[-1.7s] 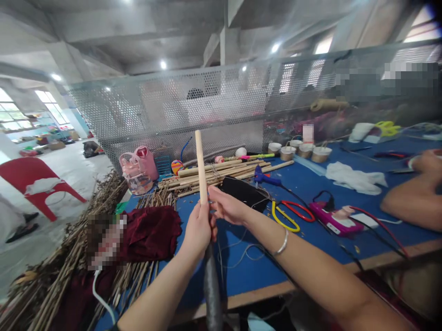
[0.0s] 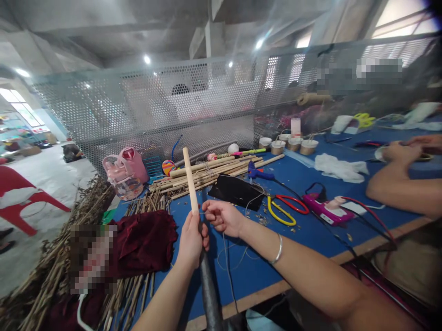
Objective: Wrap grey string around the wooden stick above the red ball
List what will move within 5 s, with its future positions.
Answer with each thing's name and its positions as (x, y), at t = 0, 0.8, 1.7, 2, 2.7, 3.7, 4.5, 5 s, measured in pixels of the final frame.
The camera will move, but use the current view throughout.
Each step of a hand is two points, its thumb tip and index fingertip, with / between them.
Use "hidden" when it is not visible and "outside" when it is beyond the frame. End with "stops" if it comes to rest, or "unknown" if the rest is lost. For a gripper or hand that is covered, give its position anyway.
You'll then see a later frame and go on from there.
wooden stick with grey wrapping: (200, 239) (201, 234) (204, 231) (206, 232) (208, 236) (207, 238) (208, 238) (211, 241)
grey string: (227, 250) (233, 247) (233, 243) (233, 245) (230, 247) (227, 249) (230, 250) (232, 254)
left hand: (197, 209)/(205, 213) (206, 212)/(201, 219) (205, 216)/(205, 216) (203, 216)/(208, 217) (213, 226)/(206, 229) (213, 229)/(210, 233) (214, 231)/(213, 233) (215, 230)/(209, 231)
right hand: (206, 210)/(205, 209) (205, 209)/(208, 211) (205, 212)/(208, 214) (205, 212)/(203, 215) (203, 216)/(204, 220) stops

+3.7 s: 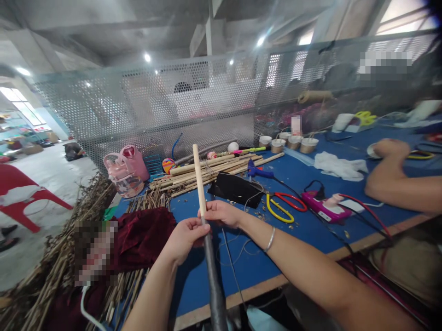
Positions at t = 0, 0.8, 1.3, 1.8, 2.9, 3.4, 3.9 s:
grey string: (226, 245) (229, 245) (231, 249) (232, 252) (232, 249) stops
left hand: (212, 225)/(209, 229) (213, 227)/(212, 229) (214, 226)/(208, 227) (212, 226)/(204, 228) (212, 224)/(207, 227) (211, 224)/(212, 227) (214, 232)/(201, 219)

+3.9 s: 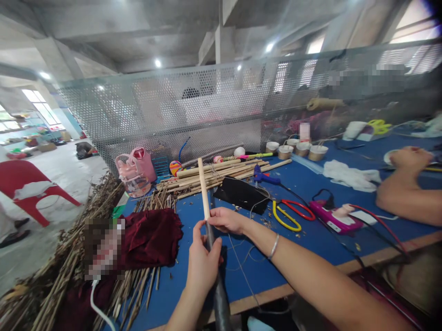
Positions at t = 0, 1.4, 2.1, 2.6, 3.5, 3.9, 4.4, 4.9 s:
grey string: (235, 252) (233, 249) (241, 259) (241, 253) (244, 255) (245, 255) (248, 256) (249, 257)
left hand: (220, 236)/(207, 223) (210, 230)/(201, 223) (216, 231)/(206, 235) (217, 227)/(209, 230) (219, 232)/(212, 235) (219, 233)/(212, 235) (221, 236)/(217, 237) (219, 235)/(218, 238)
right hand: (207, 221)/(209, 223) (204, 221)/(198, 222) (207, 222)/(206, 223) (208, 218)/(208, 220) (209, 221)/(208, 222) (209, 222)/(207, 224) stops

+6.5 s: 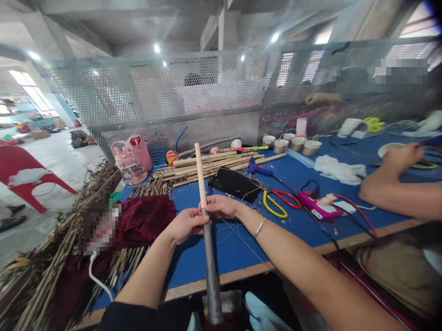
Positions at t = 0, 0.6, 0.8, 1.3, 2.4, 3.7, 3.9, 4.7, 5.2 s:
wooden stick with grey wrapping: (207, 227) (207, 232) (204, 236) (205, 232) (209, 225) (206, 228) stops
left hand: (211, 219)/(209, 220) (211, 218)/(210, 218) (212, 217)/(202, 214) (215, 213)/(204, 218) stops

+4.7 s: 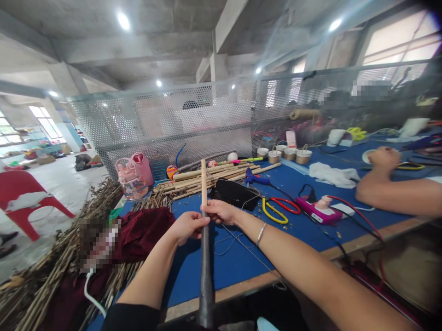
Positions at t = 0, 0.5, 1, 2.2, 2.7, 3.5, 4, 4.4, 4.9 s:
wooden stick with grey wrapping: (205, 235) (206, 236) (206, 234) (202, 234) (196, 237) (190, 233) (196, 236) (195, 239) (194, 242)
grey string: (233, 238) (235, 239) (234, 237) (232, 237) (232, 237) (236, 226) (223, 237) stops
left hand: (212, 219)/(206, 224) (213, 219)/(209, 223) (212, 217)/(207, 221) (209, 216)/(206, 223) (199, 210)/(202, 211) (190, 206)/(195, 208) (198, 208)/(201, 213) (198, 211)/(198, 217) (192, 213)/(197, 212)
right hand: (202, 207)/(205, 210) (203, 209)/(204, 212) (203, 208)/(206, 210) (202, 208)/(203, 209) (203, 209)/(201, 206) (218, 192)/(217, 195) (204, 194)/(201, 195) (196, 210)/(199, 213) (201, 218)/(202, 222)

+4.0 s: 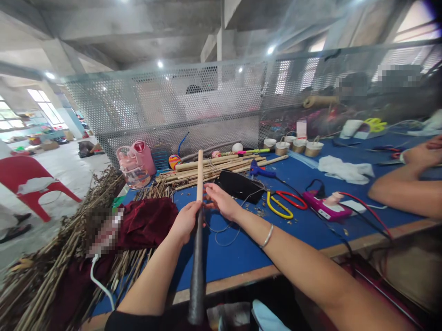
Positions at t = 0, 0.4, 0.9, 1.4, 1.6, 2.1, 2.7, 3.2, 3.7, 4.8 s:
wooden stick with grey wrapping: (199, 228) (197, 231) (196, 234) (197, 232) (203, 234) (198, 240) (199, 242) (199, 241) (200, 234) (205, 229)
left hand: (202, 201)/(205, 205) (201, 203)/(201, 209) (195, 205)/(200, 204) (197, 206)/(200, 203) (207, 216)/(205, 209) (195, 213)/(201, 213) (197, 215)/(201, 217) (197, 215)/(201, 218) (203, 214)/(203, 216) (204, 191)/(203, 192)
right hand: (208, 187)/(204, 188) (199, 202)/(202, 205) (204, 210)/(205, 214) (204, 211)/(205, 214) (205, 212)/(205, 216) (208, 216)/(208, 219) (204, 197)/(203, 194) (197, 211)/(201, 214) (201, 211)/(201, 214) (202, 206)/(208, 212)

